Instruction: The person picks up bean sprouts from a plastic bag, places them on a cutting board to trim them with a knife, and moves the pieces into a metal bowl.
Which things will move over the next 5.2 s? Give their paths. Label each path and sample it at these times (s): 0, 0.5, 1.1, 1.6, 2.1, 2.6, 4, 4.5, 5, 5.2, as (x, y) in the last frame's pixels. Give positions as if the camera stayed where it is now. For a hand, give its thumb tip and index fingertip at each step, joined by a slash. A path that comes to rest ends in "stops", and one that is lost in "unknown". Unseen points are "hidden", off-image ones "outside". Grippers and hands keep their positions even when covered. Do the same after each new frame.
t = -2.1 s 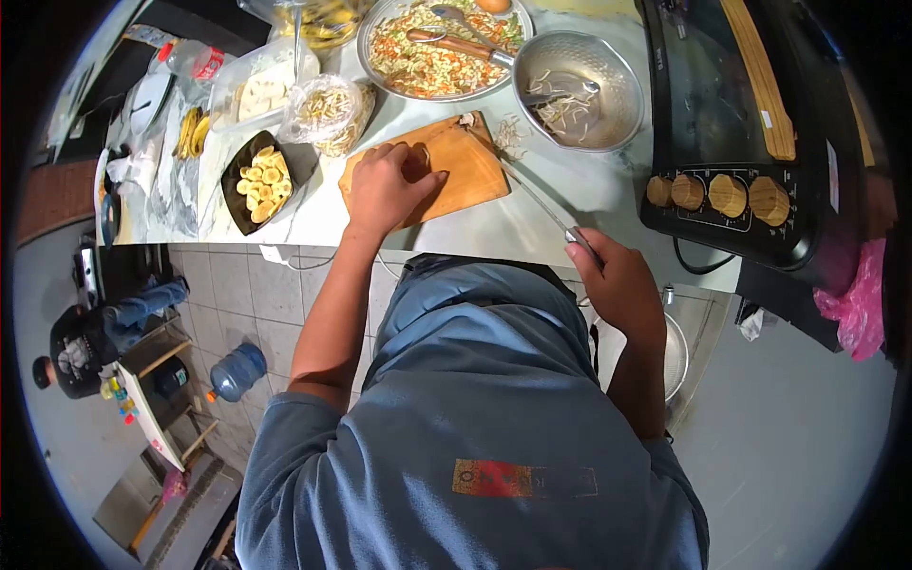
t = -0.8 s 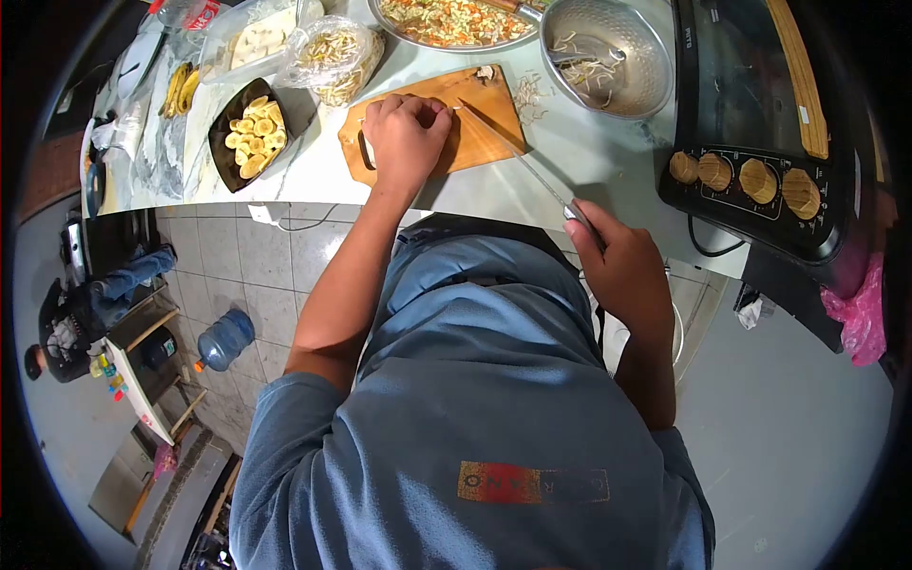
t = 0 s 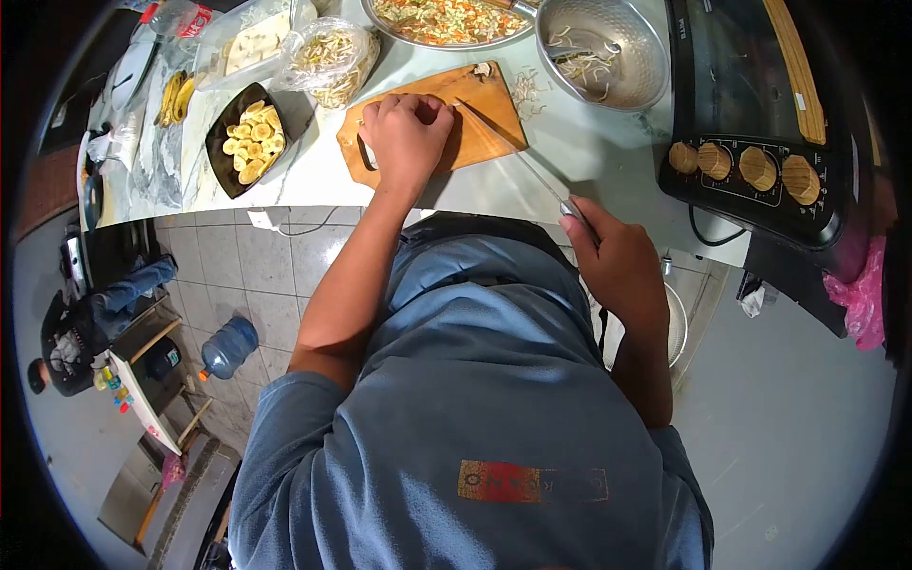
long kitchen knife: (530, 168) (527, 167) (552, 148) (590, 162) (604, 187) (557, 166) (525, 166) (526, 166) (549, 161) (592, 177)
bean sprout: (450, 107) (451, 107) (449, 106) (459, 89) (578, 35) hidden hidden hidden hidden hidden
small bean sprout piece: hidden hidden hidden hidden hidden (412, 82) (362, 116) (367, 118) (389, 107) (452, 90)
left hand: (444, 111)/(432, 110) (445, 111)/(432, 110) (445, 115)/(434, 114) (453, 90)/(443, 88) (568, 39)/(558, 33) (402, 86)/(397, 87) (357, 120)/(349, 123) (364, 120)/(360, 115) (388, 101)/(382, 104) (452, 85)/(445, 86)
right hand: (566, 219)/(574, 209) (561, 215)/(570, 217) (588, 206)/(592, 206) (621, 217)/(619, 212) (632, 248)/(626, 241) (599, 215)/(593, 207) (572, 214)/(570, 202) (572, 212)/(570, 200) (592, 215)/(589, 200) (622, 229)/(619, 215)

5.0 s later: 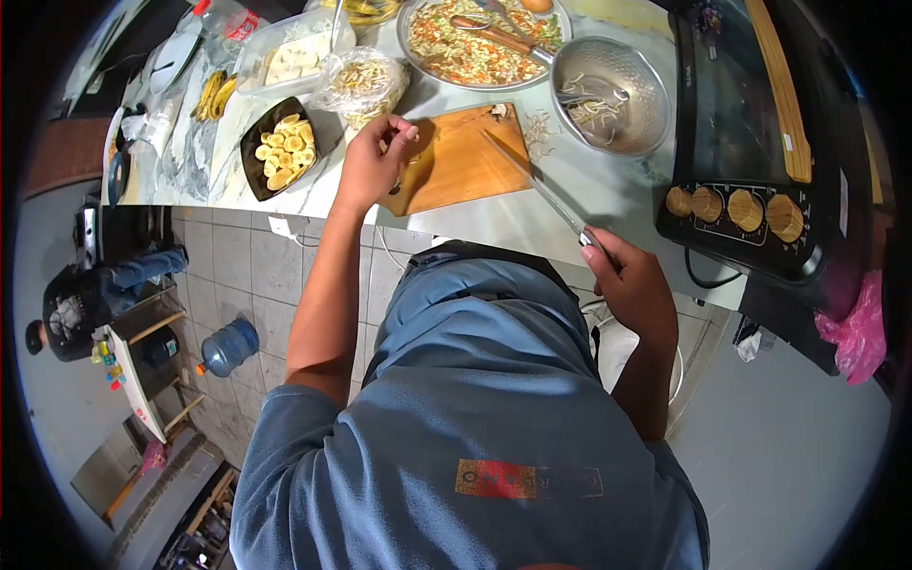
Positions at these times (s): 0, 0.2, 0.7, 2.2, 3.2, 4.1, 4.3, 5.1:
long kitchen knife: (551, 199) (590, 217) (614, 233) (580, 219) (549, 210) (526, 213) (528, 211) (572, 216)
small bean sprout piece: (413, 137) (471, 128) (526, 115) hidden hidden hidden hidden hidden
bean sprout: hidden hidden hidden hidden hidden (389, 161) (386, 159) (463, 147)
left hand: (413, 132)/(407, 134) (472, 123)/(465, 124) (524, 116)/(514, 114) (490, 117)/(478, 110) (382, 148)/(377, 146) (390, 186)/(386, 180) (390, 179)/(383, 174) (452, 150)/(463, 129)
right hand: (586, 251)/(586, 237) (614, 266)/(614, 254) (635, 289)/(635, 277) (605, 267)/(606, 249) (586, 253)/(587, 233) (570, 252)/(570, 230) (571, 254)/(572, 234) (600, 265)/(601, 245)

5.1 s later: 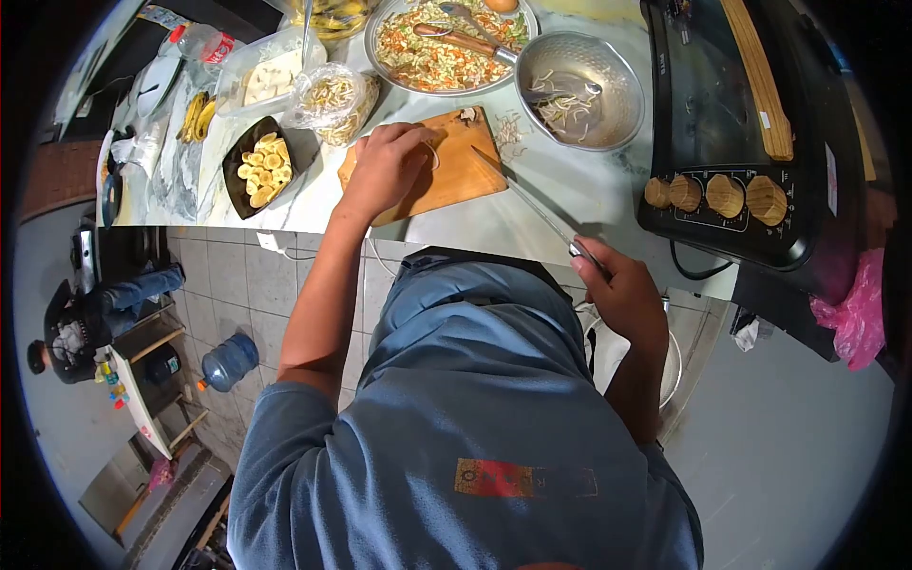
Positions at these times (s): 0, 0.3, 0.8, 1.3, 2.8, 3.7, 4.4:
long kitchen knife: (544, 215) (543, 208) (519, 196) (500, 188) (555, 195) (580, 226) (509, 182)
bean sprout: (433, 154) (442, 155) (433, 145) (431, 144) (431, 142) (554, 76) hidden
left hand: (422, 158)/(432, 136) (425, 156)/(423, 145) (440, 162)/(421, 148) (429, 146)/(417, 150) (429, 147)/(421, 146) (544, 79)/(538, 75) (314, 94)/(298, 88)
right hand: (575, 263)/(578, 243) (574, 260)/(576, 240) (551, 247)/(553, 230) (534, 235)/(538, 220) (579, 244)/(587, 232) (602, 279)/(605, 263) (551, 221)/(552, 201)

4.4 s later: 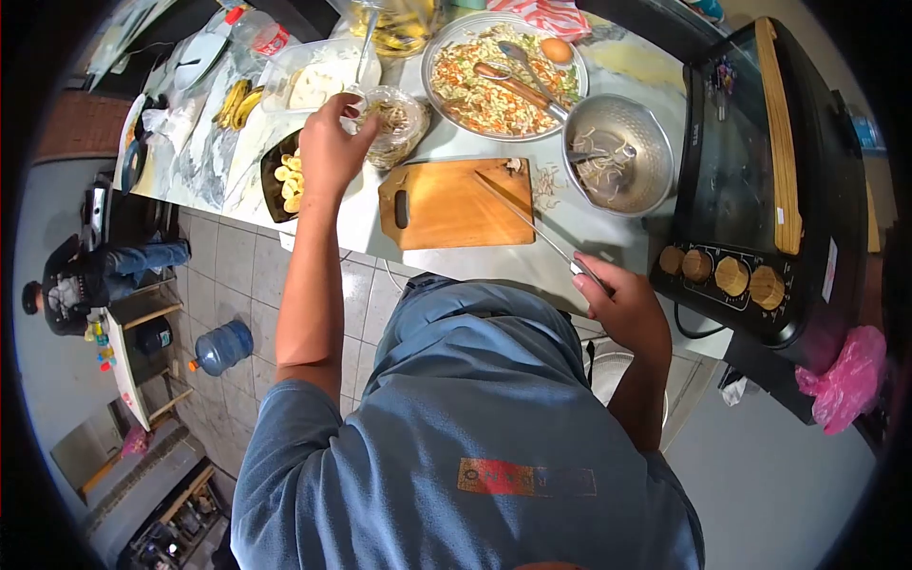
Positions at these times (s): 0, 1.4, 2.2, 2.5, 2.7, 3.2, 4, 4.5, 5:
long kitchen knife: (544, 237) (558, 252) (538, 248) (531, 248) (528, 249) (525, 250) (523, 248) (547, 239) (595, 267)
bean sprout: hidden (460, 193) (464, 187) (463, 189) (463, 192) (464, 193) (464, 192) (461, 189) (542, 173)
left hand: (371, 115)/(355, 104) (448, 196)/(450, 179) (454, 194)/(443, 190) (457, 198)/(447, 193) (460, 202)/(451, 198) (462, 206)/(452, 203) (462, 206)/(454, 202) (460, 203)/(452, 199) (539, 174)/(531, 168)
right hand: (577, 280)/(579, 259) (586, 299)/(588, 279) (564, 295)/(567, 273) (558, 295)/(560, 274) (554, 296)/(559, 276) (552, 296)/(556, 280) (550, 293)/(553, 276) (569, 291)/(574, 280) (611, 322)/(614, 312)

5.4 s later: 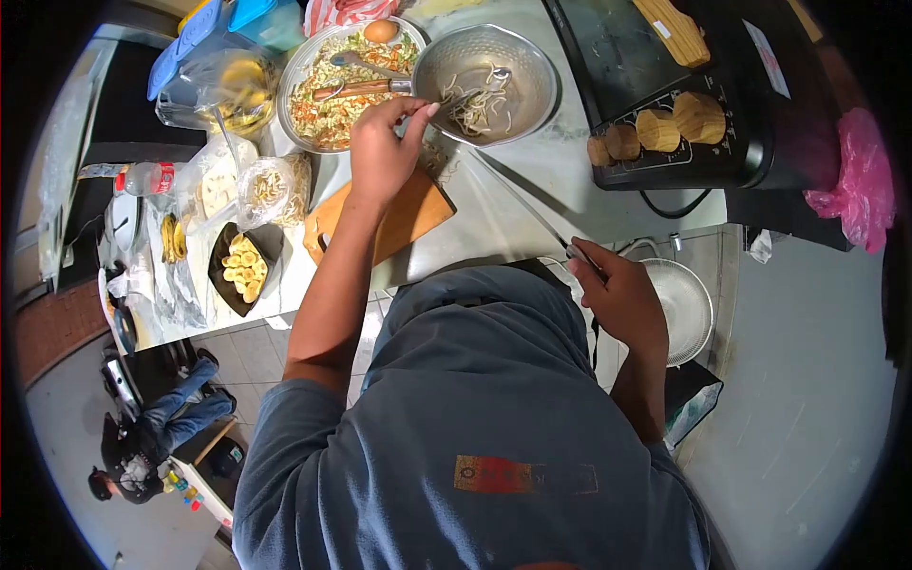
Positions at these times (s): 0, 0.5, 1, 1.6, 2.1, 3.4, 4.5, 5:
long kitchen knife: (539, 217) (470, 207) (432, 212) (438, 213) (459, 212) (496, 215) (513, 223) (513, 227)
bean sprout: hidden hidden (246, 221) (316, 217) (339, 204) (384, 123) hidden hidden
left hand: (432, 112)/(420, 107) (254, 172)/(249, 168) (246, 225)/(252, 241) (320, 224)/(314, 223) (329, 207)/(332, 198) (382, 132)/(379, 124) (415, 152)/(400, 127) (401, 148)/(393, 136)
right hand: (571, 263)/(575, 246) (519, 244)/(517, 221) (478, 235)/(479, 212) (486, 239)/(488, 219) (501, 243)/(505, 222) (536, 253)/(538, 230) (549, 261)/(549, 236) (550, 264)/(553, 241)

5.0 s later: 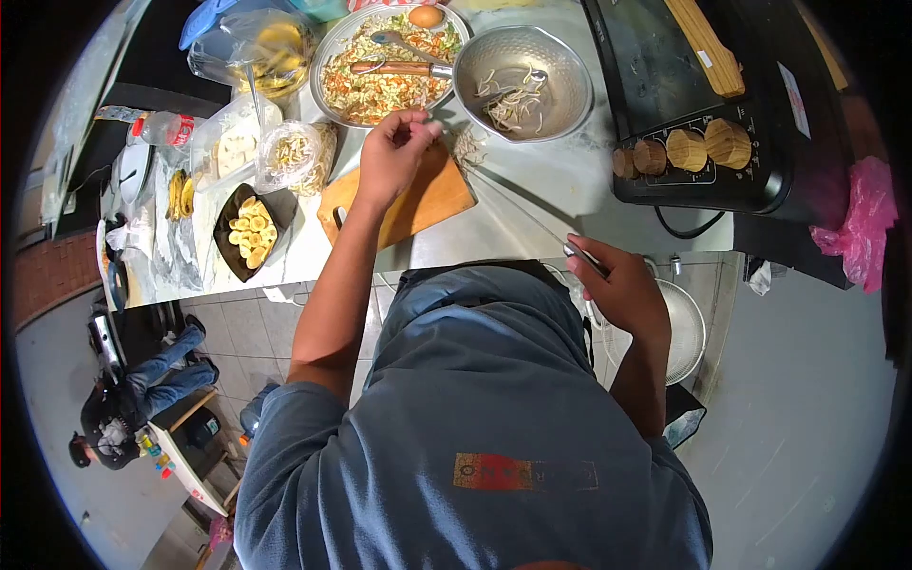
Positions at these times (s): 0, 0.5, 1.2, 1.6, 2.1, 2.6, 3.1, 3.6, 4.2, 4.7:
long kitchen knife: (536, 224) (503, 222) (472, 219) (470, 218) (469, 213) (472, 211) (468, 209) (469, 210) (472, 210) (490, 209)
bean sprout: hidden hidden hidden (280, 147) (260, 135) (269, 149) (312, 189) (353, 192) (342, 194) (349, 175)
left hand: (434, 132)/(427, 119) (327, 129)/(330, 127) (303, 160)/(296, 152) (281, 152)/(277, 153) (263, 138)/(261, 136) (265, 152)/(263, 146) (301, 187)/(299, 181) (348, 195)/(347, 198) (338, 191)/(339, 188) (341, 178)/(349, 176)
right hand: (569, 264)/(571, 243) (545, 262)/(544, 239) (511, 255)/(514, 230) (510, 253)/(511, 228) (510, 249)/(511, 223) (514, 247)/(515, 221) (512, 242)/(513, 218) (514, 241)/(514, 217) (515, 242)/(516, 218) (529, 243)/(529, 220)

